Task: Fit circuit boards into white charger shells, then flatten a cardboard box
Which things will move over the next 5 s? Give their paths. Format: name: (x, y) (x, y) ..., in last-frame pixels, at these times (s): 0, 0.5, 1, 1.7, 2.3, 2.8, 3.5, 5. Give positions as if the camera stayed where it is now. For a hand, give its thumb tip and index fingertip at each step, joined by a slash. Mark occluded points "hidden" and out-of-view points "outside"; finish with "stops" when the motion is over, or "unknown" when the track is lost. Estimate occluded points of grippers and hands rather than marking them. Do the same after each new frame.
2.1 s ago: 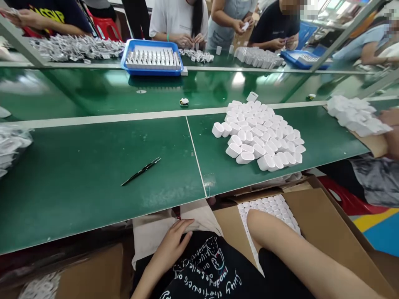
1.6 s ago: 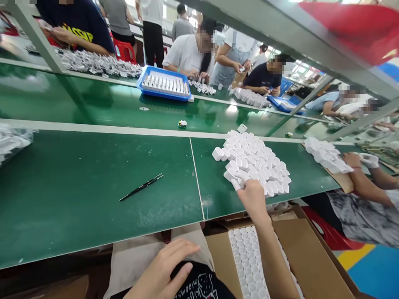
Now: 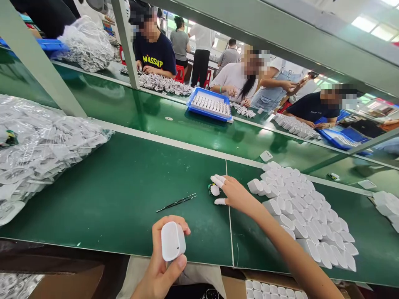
white charger shell: (173, 241) (196, 244) (212, 257) (217, 269) (210, 264) (210, 265) (220, 260) (216, 257)
green circuit board: (214, 190) (210, 188) outside outside (189, 290) (186, 291) (201, 271) (205, 263)
left hand: (180, 250)/(178, 224) (200, 250)/(197, 219) (211, 267)/(213, 234) (216, 278)/(222, 243) (211, 279)/(217, 239) (211, 278)/(217, 240) (214, 262)/(224, 244) (214, 259)/(216, 238)
right hand: (213, 197)/(211, 183) (210, 199)/(208, 187) outside/(263, 273) outside/(229, 279) outside/(226, 267) (212, 298)/(219, 268) (208, 277)/(211, 231) (219, 265)/(220, 247)

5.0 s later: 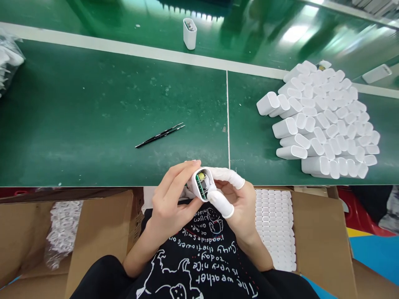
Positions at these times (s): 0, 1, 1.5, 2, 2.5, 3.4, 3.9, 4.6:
white charger shell: (202, 184) (207, 191) (210, 192) (203, 184) (202, 189) (200, 193) (192, 198) (192, 186)
green circuit board: (203, 184) (208, 192) (213, 197) (205, 184) (203, 190) (201, 195) (194, 201) (193, 188)
left hand: (204, 184)/(203, 166) (205, 190)/(209, 171) (206, 189)/(215, 175) (203, 184)/(205, 166) (203, 188)/(204, 171) (210, 183)/(191, 183) (195, 179)/(187, 191) (210, 177)/(183, 178)
right hand: (207, 190)/(207, 174) (215, 188)/(215, 180) (210, 183)/(213, 170) (212, 186)/(209, 172) (202, 198)/(202, 181) (196, 200)/(202, 180) (194, 212)/(191, 184) (191, 199)/(197, 178)

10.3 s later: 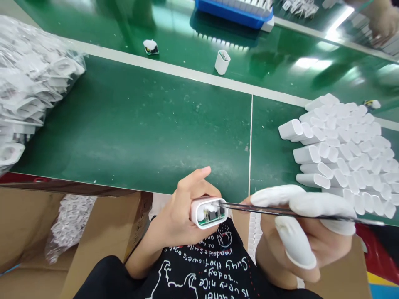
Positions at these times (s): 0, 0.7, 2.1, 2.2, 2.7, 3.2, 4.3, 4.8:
white charger shell: hidden (209, 196) (205, 37) stops
green circuit board: (211, 214) (205, 175) hidden hidden hidden hidden hidden hidden
black tweezers: (293, 213) (234, 154) stops
white charger shell: (290, 130) (290, 130) (290, 130) (292, 127) (210, 197) (172, 210) (224, 222) (223, 226)
green circuit board: (150, 47) (150, 47) (171, 99) (194, 138) (210, 162) (211, 155) (263, 257) (252, 250)
left hand: (220, 216)/(206, 167) (195, 179)/(199, 152) (177, 116)/(183, 98) (188, 137)/(199, 122) (209, 199)/(202, 175) (186, 211)/(179, 190) (225, 223)/(232, 202) (227, 226)/(234, 203)
right hand: (290, 215)/(288, 204) (208, 180)/(193, 159) (313, 142)/(303, 145) (301, 137)/(292, 139) (222, 198)/(214, 196) (210, 164)/(203, 155) (251, 275)/(250, 240) (235, 264)/(239, 244)

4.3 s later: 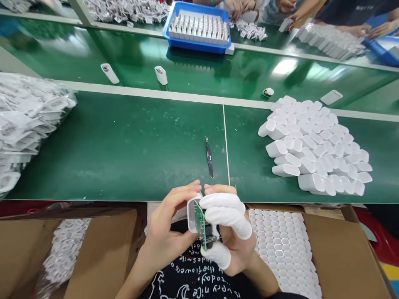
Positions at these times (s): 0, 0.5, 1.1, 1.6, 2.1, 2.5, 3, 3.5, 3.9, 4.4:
white charger shell: (194, 213) (191, 216) (188, 211) (195, 204) (190, 201) (191, 201) (188, 202) (185, 202) (185, 205) (185, 200)
green circuit board: (204, 226) (198, 224) (192, 215) (195, 210) (191, 203) (192, 202) (189, 205) (186, 204) (185, 207) (186, 203)
left hand: (200, 218)/(197, 195) (200, 219)/(198, 195) (202, 214)/(193, 191) (203, 210)/(195, 197) (197, 197)/(181, 195) (193, 191)/(183, 198) (192, 195)/(181, 201) (192, 192)/(179, 200) (191, 195)/(181, 204) (200, 189)/(180, 199)
right hand: (204, 246)/(201, 217) (193, 242)/(192, 222) (189, 228)/(188, 206) (189, 223)/(189, 182) (187, 215)/(190, 191) (187, 211)/(188, 194) (186, 212)/(182, 202) (181, 216)/(189, 189) (183, 217)/(181, 200) (185, 220)/(195, 189)

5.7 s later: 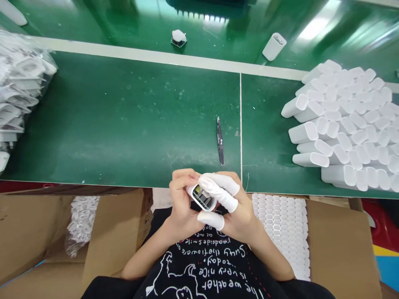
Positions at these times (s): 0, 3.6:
white charger shell: (203, 196) outside
green circuit board: (179, 38) (189, 149)
left hand: (221, 197)/(198, 182) (191, 203)/(188, 157)
right hand: (200, 213)/(200, 180) (193, 137)/(190, 135)

